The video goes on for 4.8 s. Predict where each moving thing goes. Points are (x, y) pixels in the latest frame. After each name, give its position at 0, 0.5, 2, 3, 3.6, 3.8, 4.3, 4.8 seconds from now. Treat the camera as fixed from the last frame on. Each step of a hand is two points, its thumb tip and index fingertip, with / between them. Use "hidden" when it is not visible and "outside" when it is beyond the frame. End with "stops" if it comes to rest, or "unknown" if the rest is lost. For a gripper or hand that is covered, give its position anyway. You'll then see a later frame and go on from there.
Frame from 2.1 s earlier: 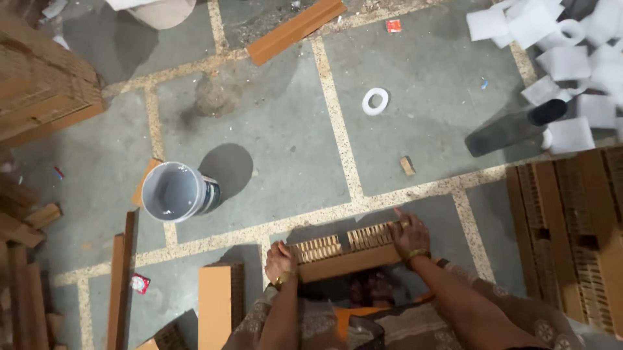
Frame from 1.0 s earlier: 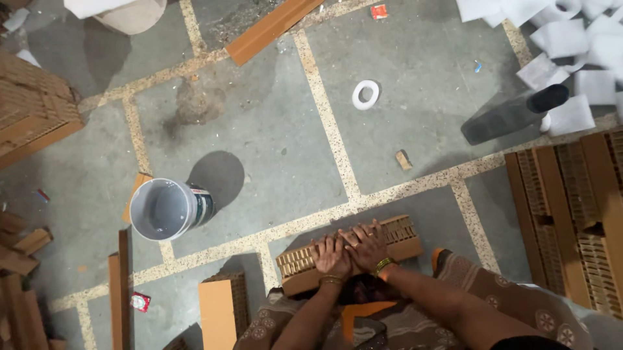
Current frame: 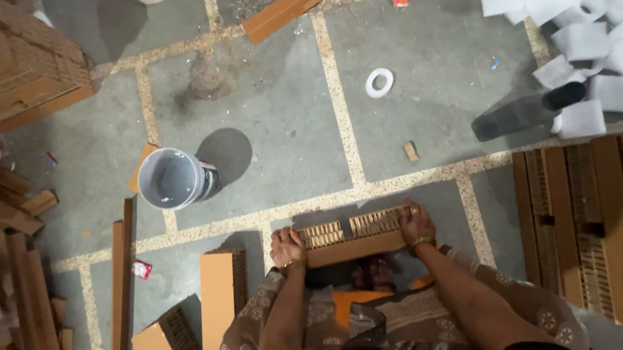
brown honeycomb cardboard block with edge strips: (350, 236) (345, 240) (356, 240) (350, 241) (346, 235) (346, 212) (344, 223) (347, 215)
left hand: (292, 231)/(288, 228) (263, 237)/(258, 241) (352, 232)/(347, 220) (283, 236)/(281, 241) (262, 233)/(274, 245) (250, 225)/(269, 225) (257, 229)/(266, 228) (255, 231)/(279, 228)
right hand: (401, 211)/(406, 200) (384, 217)/(385, 200) (356, 231)/(352, 218) (407, 213)/(411, 200) (414, 199)/(418, 213) (427, 188)/(415, 201) (422, 196)/(417, 207) (424, 198)/(423, 208)

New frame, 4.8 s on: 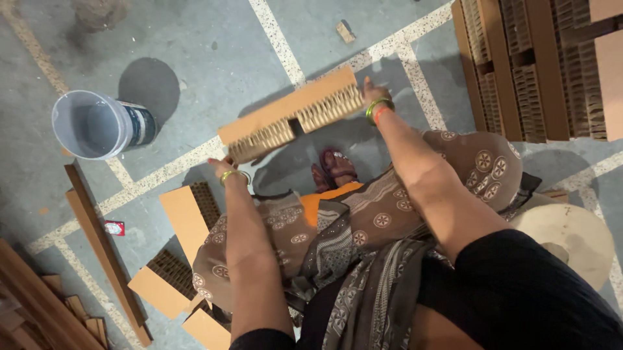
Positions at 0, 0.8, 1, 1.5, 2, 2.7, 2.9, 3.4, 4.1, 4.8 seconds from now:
brown honeycomb cardboard block with edge strips: (292, 116) (298, 137) (295, 134) (295, 133) (299, 133) (296, 141) stops
left hand: (203, 155)/(229, 147) (211, 125)/(209, 128) (217, 127)/(220, 132) (229, 121)/(225, 119) (275, 105)/(274, 110) (225, 124)/(228, 130) (227, 121)/(233, 134) (238, 122)/(234, 124) (284, 106)/(280, 111) (226, 134)/(230, 141)
right hand: (363, 75)/(367, 89) (334, 79)/(338, 66) (332, 79)/(335, 73) (316, 82)/(321, 75) (284, 112)/(291, 114) (330, 82)/(336, 86) (331, 82)/(337, 86) (324, 81)/(333, 86) (286, 106)/(296, 110) (335, 81)/(341, 86)

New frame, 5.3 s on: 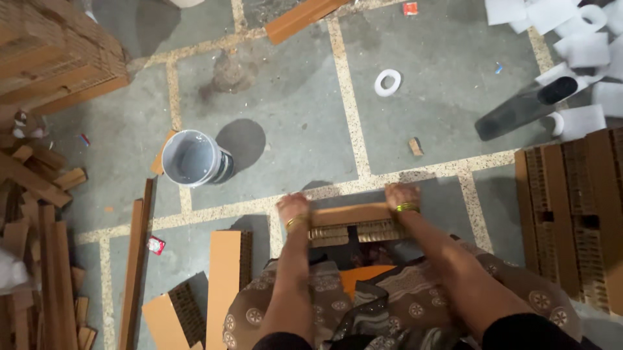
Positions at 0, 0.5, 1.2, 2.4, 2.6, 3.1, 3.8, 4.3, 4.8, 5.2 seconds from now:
left hand: (302, 199)/(296, 199) (352, 192)/(344, 200) (292, 202)/(291, 211) (353, 197)/(349, 201) (352, 199)/(346, 200) (287, 206)/(287, 203) (355, 203)/(350, 203) (352, 198)/(343, 193) (308, 195)/(298, 189) (377, 196)/(367, 184)
right hand: (385, 183)/(393, 191) (355, 195)/(361, 201) (404, 189)/(409, 200) (361, 200)/(366, 202) (362, 202)/(370, 207) (396, 194)/(402, 201) (358, 203)/(367, 208) (359, 203)/(368, 206) (379, 197)/(385, 203) (379, 200)/(385, 201)

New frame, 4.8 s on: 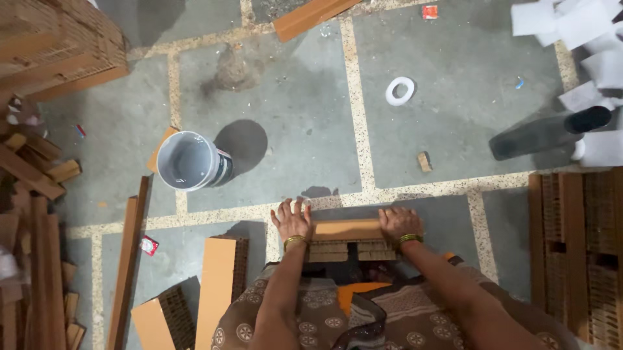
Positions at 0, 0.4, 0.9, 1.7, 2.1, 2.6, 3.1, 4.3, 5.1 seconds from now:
brown honeycomb cardboard block with edge strips: (350, 238) (351, 241) (346, 241) (346, 238) (350, 237) (353, 235) (353, 235) (351, 237) (350, 220)
left hand: (308, 206)/(299, 197) (381, 213)/(372, 197) (292, 204)/(277, 192) (290, 212)/(281, 202) (300, 215)/(298, 215) (322, 212)/(321, 228) (353, 211)/(347, 215) (280, 212)/(278, 220) (279, 216)/(281, 219)
right hand: (382, 212)/(389, 217) (382, 214)/(388, 214) (381, 213)/(387, 215) (383, 209)/(389, 213) (383, 213)/(390, 218) (365, 207)/(374, 207) (356, 210)/(362, 214) (403, 203)/(413, 202) (424, 209)/(426, 212)

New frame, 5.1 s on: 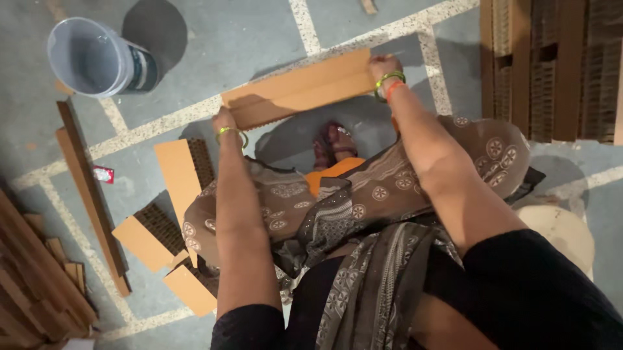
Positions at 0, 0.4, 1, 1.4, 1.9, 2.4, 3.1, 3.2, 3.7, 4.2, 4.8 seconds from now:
brown honeycomb cardboard block with edge strips: (299, 87) (304, 95) (304, 99) (305, 96) (306, 100) (307, 105) stops
left hand: (223, 101)/(228, 106) (255, 124)/(221, 104) (257, 130)/(223, 106) (292, 121)/(279, 76) (289, 88)/(284, 86) (299, 86)/(292, 92) (297, 80)/(293, 80) (285, 84)/(279, 83) (242, 99)/(241, 102) (290, 96)/(286, 94) (300, 100)/(295, 94)
right hand: (372, 56)/(375, 59) (360, 84)/(370, 68) (358, 93)/(374, 57) (331, 93)/(333, 72) (317, 84)/(322, 78) (306, 83)/(314, 84) (303, 82)/(308, 79) (322, 90)/(329, 83) (346, 65)/(351, 68) (320, 78)/(319, 73) (300, 94)/(301, 90)

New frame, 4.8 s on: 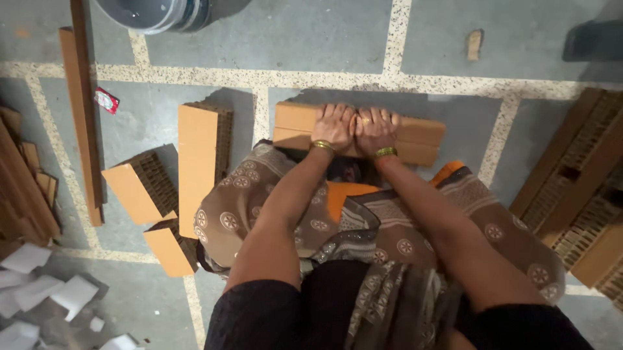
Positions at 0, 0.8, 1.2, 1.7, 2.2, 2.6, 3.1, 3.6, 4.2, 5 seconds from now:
left hand: (354, 120)/(351, 109) (278, 95)/(277, 99) (255, 94)/(270, 106) (257, 98)/(262, 104) (260, 91)/(273, 104) (260, 93)/(272, 105) (261, 93)/(266, 106) stops
right hand: (358, 117)/(361, 111) (422, 118)/(423, 116) (461, 109)/(455, 111) (458, 113)/(442, 114) (452, 121)/(444, 125) (453, 118)/(443, 129) (453, 119)/(444, 124) (455, 119)/(449, 118) (453, 119)/(445, 124) (455, 120)/(450, 119)

